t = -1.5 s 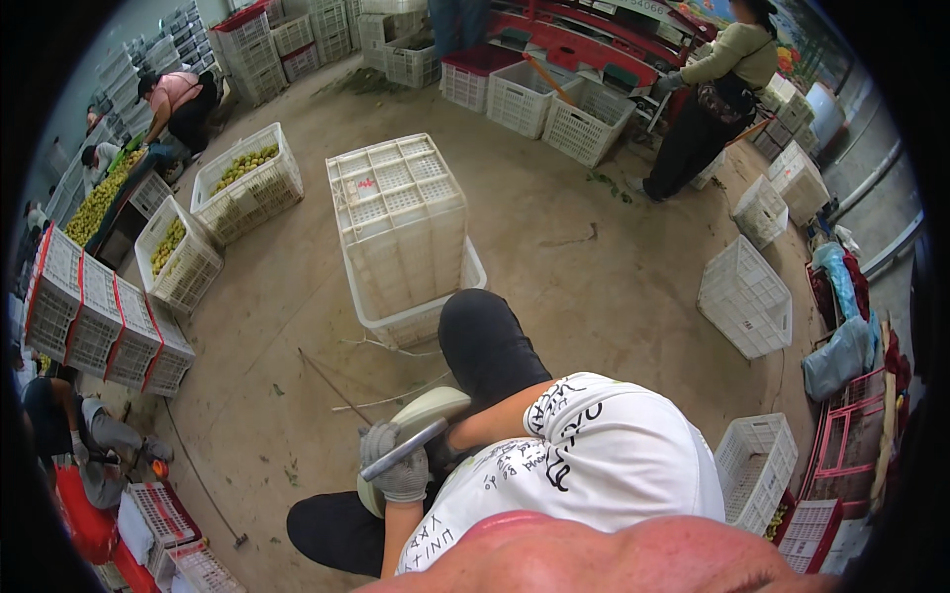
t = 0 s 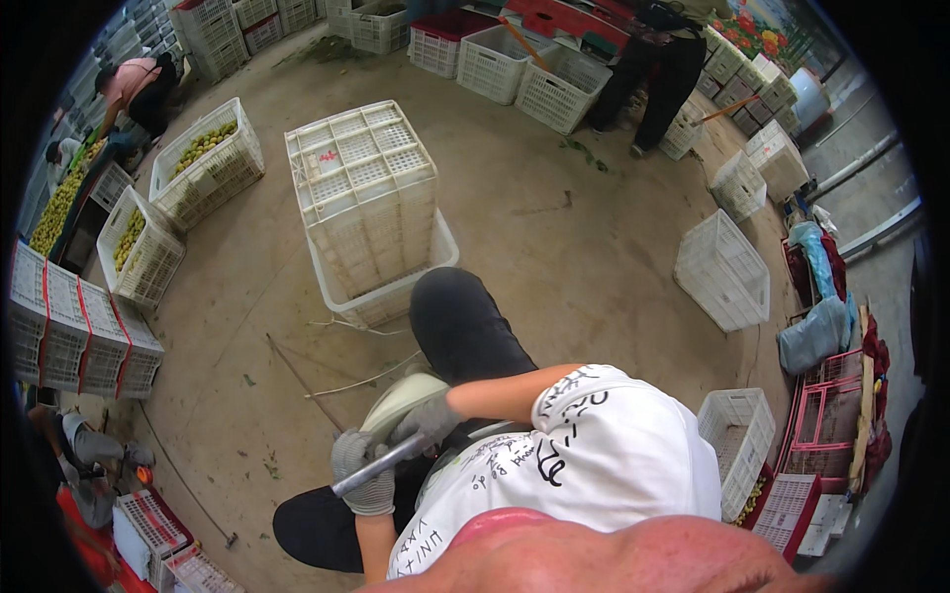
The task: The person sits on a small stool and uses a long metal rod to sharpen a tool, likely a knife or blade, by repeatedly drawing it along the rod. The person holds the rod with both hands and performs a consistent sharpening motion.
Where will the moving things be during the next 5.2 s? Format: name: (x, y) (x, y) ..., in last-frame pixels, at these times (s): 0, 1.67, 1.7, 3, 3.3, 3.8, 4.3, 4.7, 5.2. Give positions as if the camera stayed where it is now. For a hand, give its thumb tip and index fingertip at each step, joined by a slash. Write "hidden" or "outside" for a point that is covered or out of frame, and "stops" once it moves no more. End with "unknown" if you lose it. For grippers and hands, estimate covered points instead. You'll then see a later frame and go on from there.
pale green plastic stool: (401, 406) (381, 417) (380, 414) (398, 416) (387, 425) (420, 447) (408, 424) (393, 411) (396, 438)
long metal hook rod with T-handle: (315, 397) (308, 383) (309, 386) (317, 380) (307, 366) (292, 327) (297, 345) (297, 354) (295, 364)
left hand: (385, 446)/(368, 437) (337, 444)/(327, 442) (338, 444)/(327, 442) (361, 490)/(349, 482) (365, 502)/(354, 491) (377, 467)/(378, 461) (400, 463)/(393, 441) (402, 465)/(415, 456) (376, 454)/(383, 441)
right hand: (410, 456)/(398, 453) (392, 454)/(382, 441) (391, 453)/(381, 440) (397, 445)/(365, 428) (388, 428)/(381, 419) (363, 362)/(367, 369) (376, 396)/(368, 392) (379, 413)/(370, 408) (369, 419)/(359, 408)

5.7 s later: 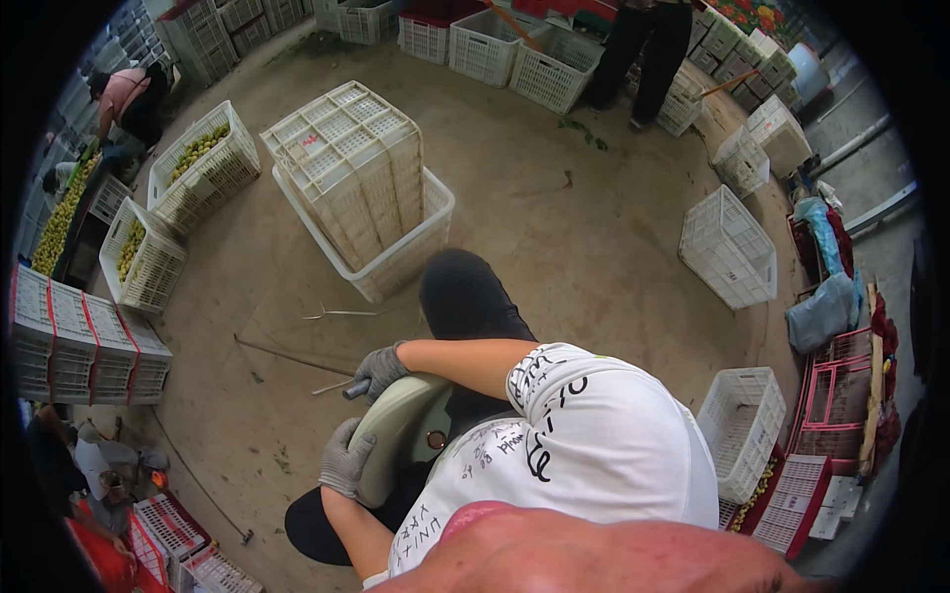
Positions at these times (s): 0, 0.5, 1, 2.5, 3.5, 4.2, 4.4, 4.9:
pale green plastic stool: (392, 423) (392, 425) (408, 421) (401, 406) (392, 412) (365, 418) (376, 406) (490, 258)
long metal hook rod with T-handle: (300, 360) (300, 359) (325, 350) (317, 347) (310, 340) (293, 330) (323, 323) (557, 171)
left hand: (372, 437)/(362, 422) (366, 433)/(359, 418) (378, 430)/(370, 416) (350, 424)/(354, 431) (360, 410)/(366, 401) (399, 444)/(386, 421) (406, 458)/(395, 432) (494, 307)/(489, 286)
right hand: (374, 403)/(367, 395) (369, 392)/(363, 385) (394, 361)/(396, 353) (399, 337)/(409, 334) (397, 317)/(411, 307) (383, 318)/(393, 313) (384, 328)/(389, 321) (622, 182)/(632, 175)

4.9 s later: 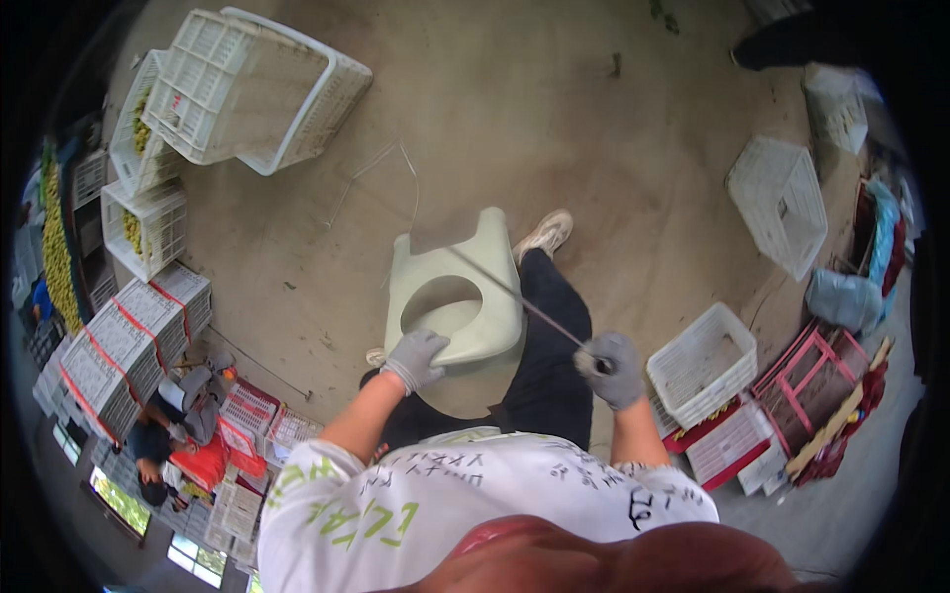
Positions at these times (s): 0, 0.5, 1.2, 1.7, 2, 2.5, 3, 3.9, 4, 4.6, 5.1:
pale green plastic stool: (453, 296) (469, 171) (515, 12) outside (516, 27) (504, 20) stops
long metal hook rod with T-handle: (517, 296) (719, 112) outside outside outside outside outside outside outside outside outside
left hand: (439, 367)/(441, 341) (496, 223)/(510, 198) (525, 21)/(531, 11) outside outside outside outside outside outside outside outside
right hand: (570, 351)/(583, 353) (751, 177)/(753, 197) outside outside/(626, 2) outside outside (510, 14)/(506, 11) (505, 6)/(504, 8) (503, 2)/(506, 7) outside/(507, 0) outside

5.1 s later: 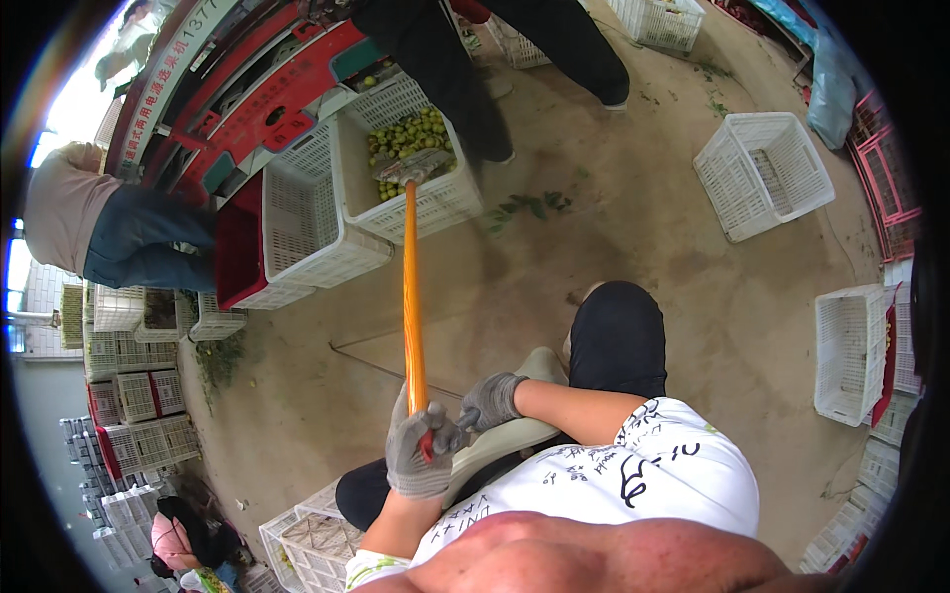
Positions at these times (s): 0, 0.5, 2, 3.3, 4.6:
long metal hook rod with T-handle: (389, 372) (379, 369) (402, 391) (404, 409) (392, 419)
orange-handled tool: (411, 304) (406, 265) (417, 257) stops
left hand: (421, 417)/(417, 372) (414, 362)/(415, 326) (471, 446)/(448, 419) (464, 441)/(433, 417) (469, 449)/(456, 436)
right hand: (476, 430)/(472, 420) (475, 429)/(474, 422) (463, 416)/(461, 397) (459, 430)/(465, 409) (463, 440)/(474, 417)

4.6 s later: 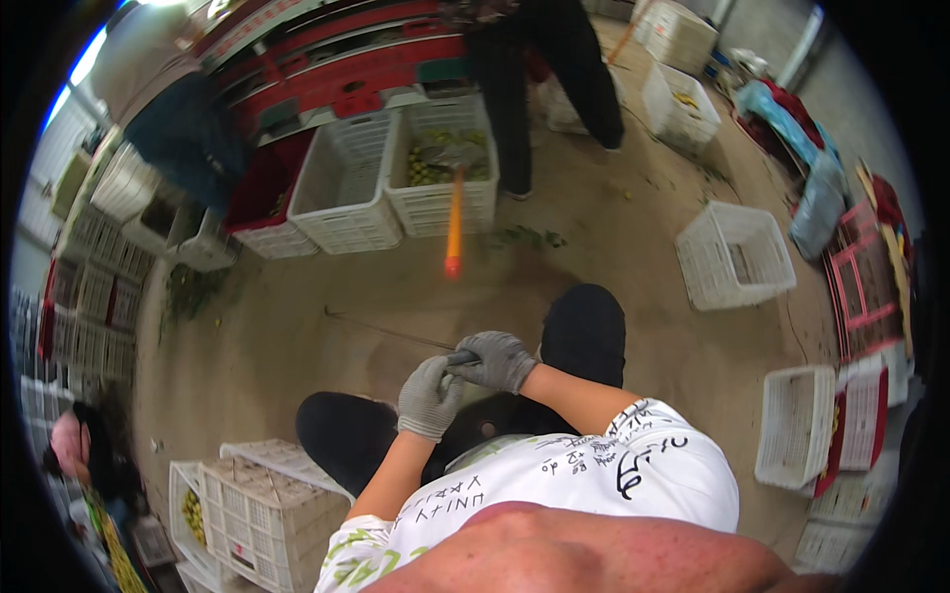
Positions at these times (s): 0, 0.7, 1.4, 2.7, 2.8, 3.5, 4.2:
pale green plastic stool: (475, 393) (475, 393) (497, 375) stops
long metal hook rod with T-handle: (393, 334) (563, 319) (727, 275) (708, 319) (707, 312) (665, 277) (644, 251)
small green fruit: (625, 194) (625, 194) (625, 194) (625, 194) (625, 194) (625, 194) (600, 201)
right hand: (453, 372)/(465, 357) (650, 292)/(659, 284) (783, 326)/(788, 331) (759, 385)/(762, 386) (757, 382)/(761, 384) (699, 332)/(706, 335) (683, 302)/(689, 301)

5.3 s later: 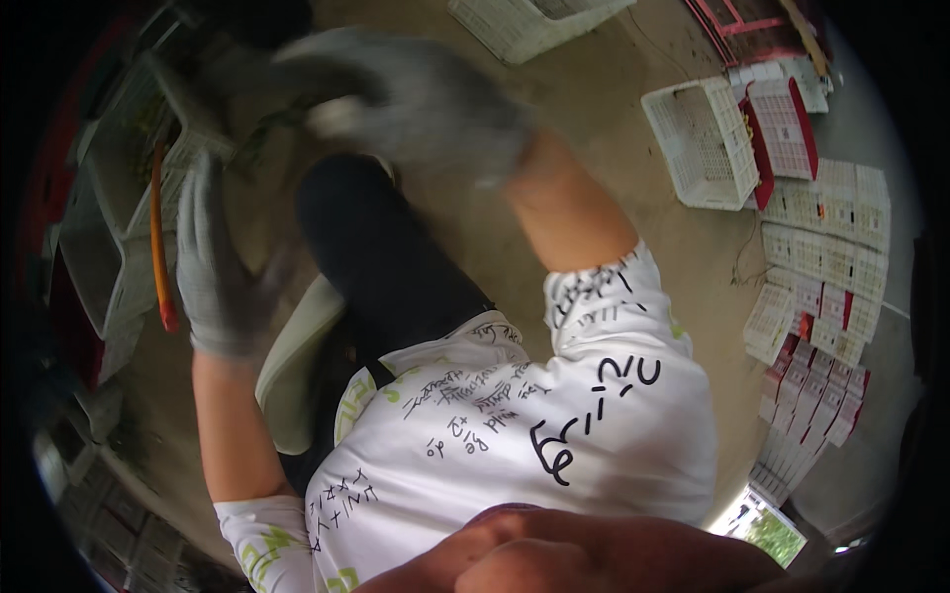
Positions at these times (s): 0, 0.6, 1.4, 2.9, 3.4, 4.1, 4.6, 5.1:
pale green plastic stool: (297, 356) (297, 356) (297, 356) (284, 402) (275, 374) (320, 350) (324, 338) (325, 335)
long metal hook rod with T-handle: hidden (245, 187) (171, 318) (413, 276) (214, 213) (203, 203) (267, 136) (265, 142)
left hand: (258, 229)/(229, 177) (59, 198)/(81, 201) (176, 471)/(212, 451) (294, 377)/(274, 357) (285, 422)/(294, 365) (316, 364)/(332, 361) (284, 350)/(295, 346) (282, 345)/(293, 338)
right hand: (307, 122)/(294, 63) (411, 217)/(426, 219) (228, 79)/(226, 77) (252, 265)/(260, 262) (193, 195)/(201, 205) (182, 169)/(184, 178) (224, 138)/(224, 153) (222, 148)/(225, 161)

